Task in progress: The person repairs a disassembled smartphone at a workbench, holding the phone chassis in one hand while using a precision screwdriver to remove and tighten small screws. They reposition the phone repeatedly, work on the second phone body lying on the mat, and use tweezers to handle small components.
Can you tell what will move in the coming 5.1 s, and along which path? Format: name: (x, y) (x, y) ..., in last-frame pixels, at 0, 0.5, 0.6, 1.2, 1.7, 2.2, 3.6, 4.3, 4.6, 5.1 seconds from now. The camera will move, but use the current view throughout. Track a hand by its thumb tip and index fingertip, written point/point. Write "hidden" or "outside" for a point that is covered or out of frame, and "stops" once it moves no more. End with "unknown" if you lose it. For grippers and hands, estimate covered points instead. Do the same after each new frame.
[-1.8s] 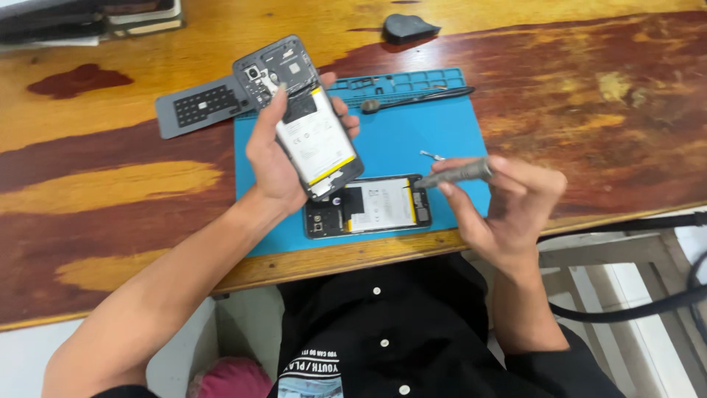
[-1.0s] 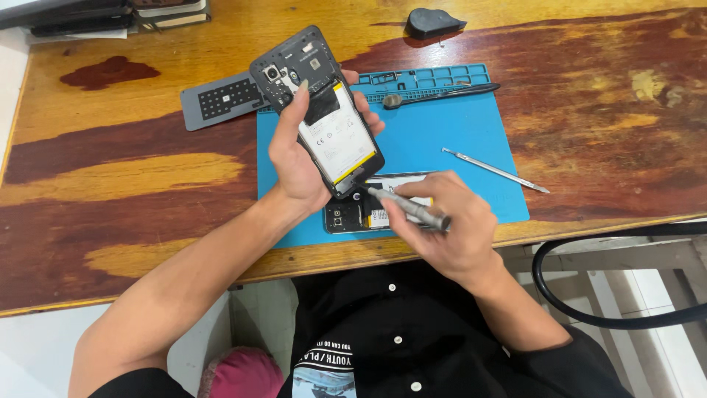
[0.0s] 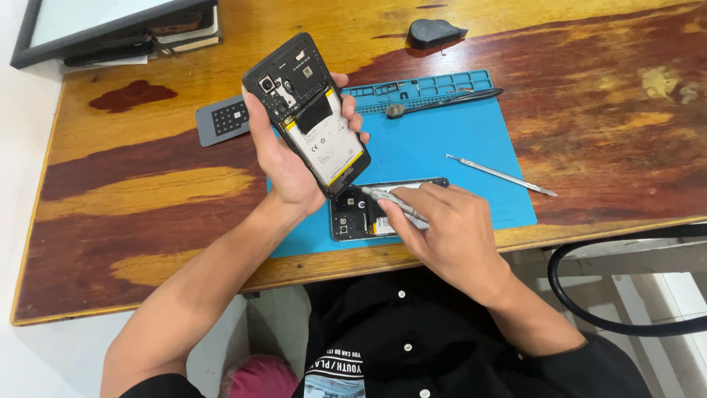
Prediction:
opened black smartphone with exposed battery: (307, 115) (302, 111) (301, 111) (292, 106) (292, 107) (289, 105) (393, 182) stops
silver precision screwdriver: (395, 203) (389, 195) (389, 190) (389, 179) (386, 178) (407, 171) (518, 219) (519, 221) (515, 222) (493, 227)
left hand: (237, 96)/(341, 88) (232, 97)/(333, 86) (234, 97)/(331, 87) (232, 95)/(318, 74) (229, 95)/(315, 72) (226, 93)/(313, 71) (336, 136)/(429, 165) (343, 137)/(429, 170) stops
right hand: (384, 205)/(393, 192) (378, 196)/(391, 190) (378, 199)/(384, 180) (383, 199)/(392, 159) (387, 191)/(394, 167) (413, 178)/(424, 160) (527, 220)/(573, 205) (529, 218)/(578, 207) (526, 221)/(573, 209) (492, 242)/(519, 209)

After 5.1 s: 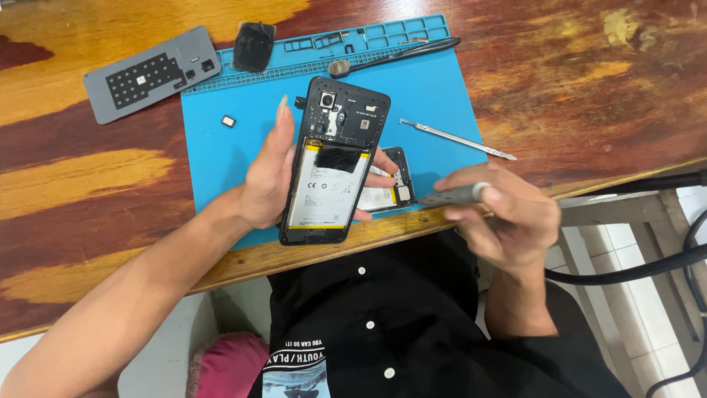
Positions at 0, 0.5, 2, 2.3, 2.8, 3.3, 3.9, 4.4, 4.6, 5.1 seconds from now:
opened black smartphone with exposed battery: (335, 161) (335, 163) (226, 134) (232, 139) (229, 140) (229, 140) (229, 140) (229, 140) (231, 140) (226, 99)
silver precision screwdriver: (451, 197) (450, 188) (432, 187) (428, 185) (427, 193) (437, 192) (441, 191) (476, 142) (468, 138) (431, 142)
left hand: (276, 103)/(384, 140) (281, 107)/(385, 138) (239, 107)/(200, 96) (243, 111)/(201, 108) (396, 217)/(402, 187) (402, 216)/(412, 190) (401, 217)/(412, 190) (281, 133)/(190, 102) (282, 138)/(199, 116) (260, 89)/(265, 93)
right hand: (450, 211)/(477, 177) (443, 201)/(479, 165) (418, 201)/(451, 166) (423, 196)/(441, 160) (426, 202)/(431, 173) (436, 202)/(459, 177) (430, 205)/(457, 172) (474, 144)/(530, 113) (462, 137)/(505, 130) (459, 135)/(443, 131)

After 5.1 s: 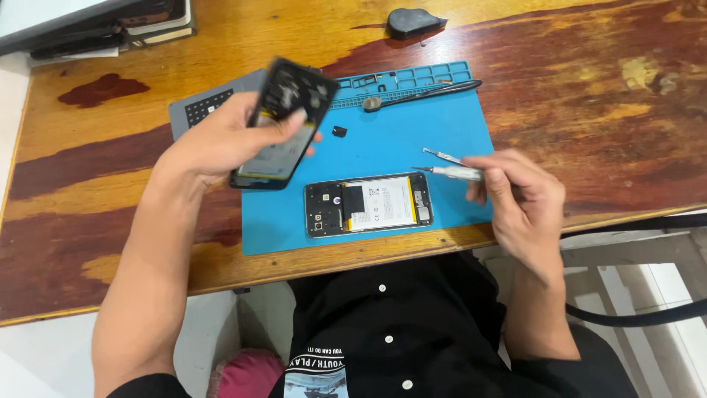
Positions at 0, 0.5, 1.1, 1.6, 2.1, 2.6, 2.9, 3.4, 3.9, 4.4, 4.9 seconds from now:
opened black smartphone with exposed battery: (284, 125) (276, 107) (264, 110) (269, 106) (270, 107) (265, 106) (263, 105) (261, 105) (297, 123) (325, 140) (328, 141)
silver precision screwdriver: (456, 172) (394, 210) (360, 215) (354, 206) (360, 199) (360, 199) (361, 200) (360, 199) (424, 168) stops
left hand: (306, 120)/(309, 124) (285, 94)/(323, 93) (287, 110)/(323, 89) (290, 106)/(309, 88) (294, 109)/(307, 87) (292, 106)/(304, 87) (291, 105)/(302, 84) (288, 104)/(303, 85) (318, 108)/(345, 102) (337, 125)/(369, 129) (339, 125)/(368, 127)
right hand: (483, 167)/(468, 162) (395, 218)/(393, 194) (360, 226)/(357, 200) (350, 216)/(350, 195) (354, 223)/(362, 172) (360, 211)/(358, 185) (362, 212)/(362, 188) (362, 210)/(361, 186) (421, 176)/(425, 155) (425, 173)/(429, 153) (424, 171)/(428, 151)

